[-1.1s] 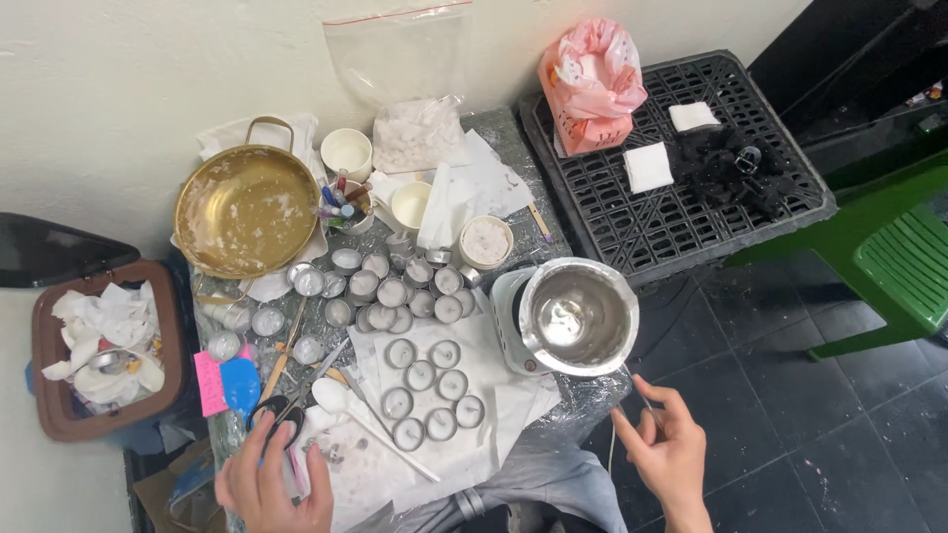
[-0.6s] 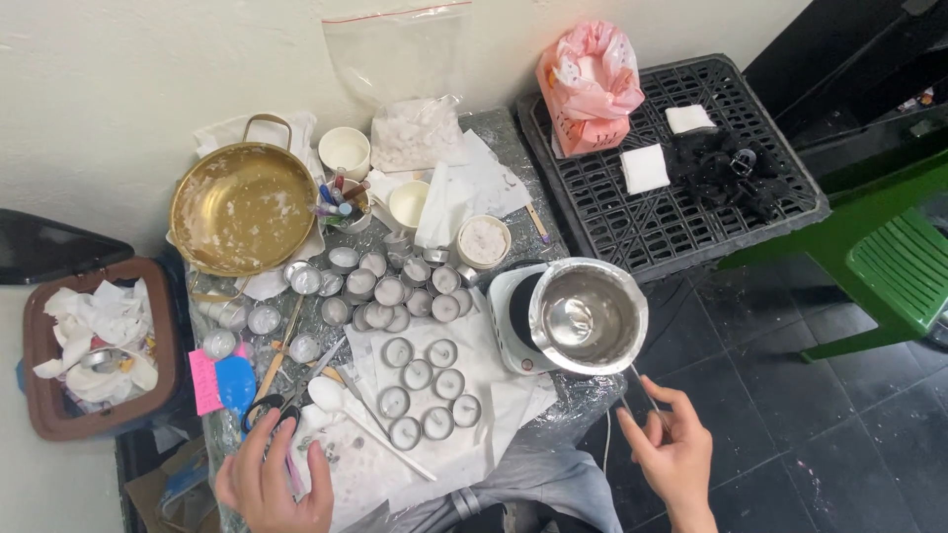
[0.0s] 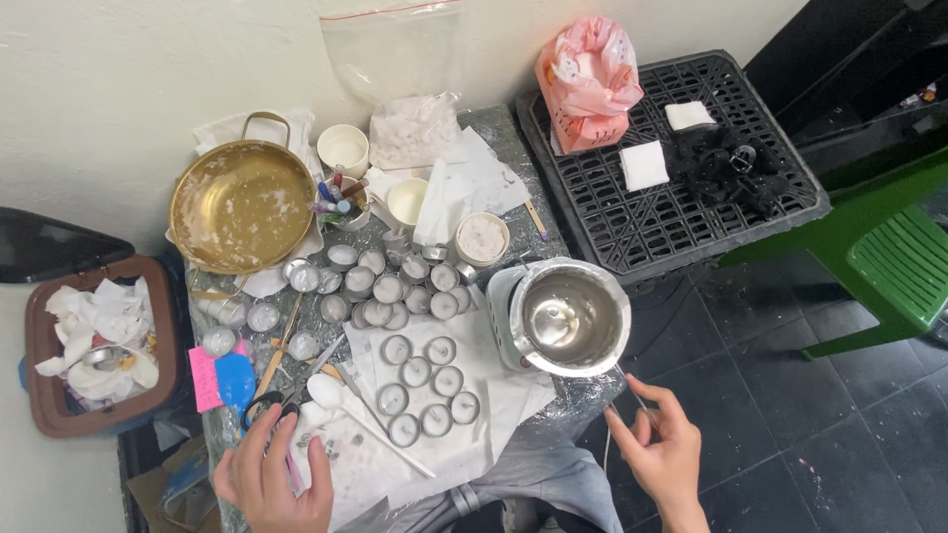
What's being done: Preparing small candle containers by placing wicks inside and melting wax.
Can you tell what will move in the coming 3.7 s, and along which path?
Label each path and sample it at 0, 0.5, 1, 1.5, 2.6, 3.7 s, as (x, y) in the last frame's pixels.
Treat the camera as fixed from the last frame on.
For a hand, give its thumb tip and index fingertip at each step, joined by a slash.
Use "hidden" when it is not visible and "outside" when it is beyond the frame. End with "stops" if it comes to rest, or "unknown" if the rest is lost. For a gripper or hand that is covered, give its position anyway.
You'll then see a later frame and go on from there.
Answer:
left hand: (314, 438)/(287, 420) (317, 442)/(289, 424) (327, 440)/(300, 417) (333, 435)/(308, 411) (331, 434)/(306, 410) (334, 432)/(317, 407)

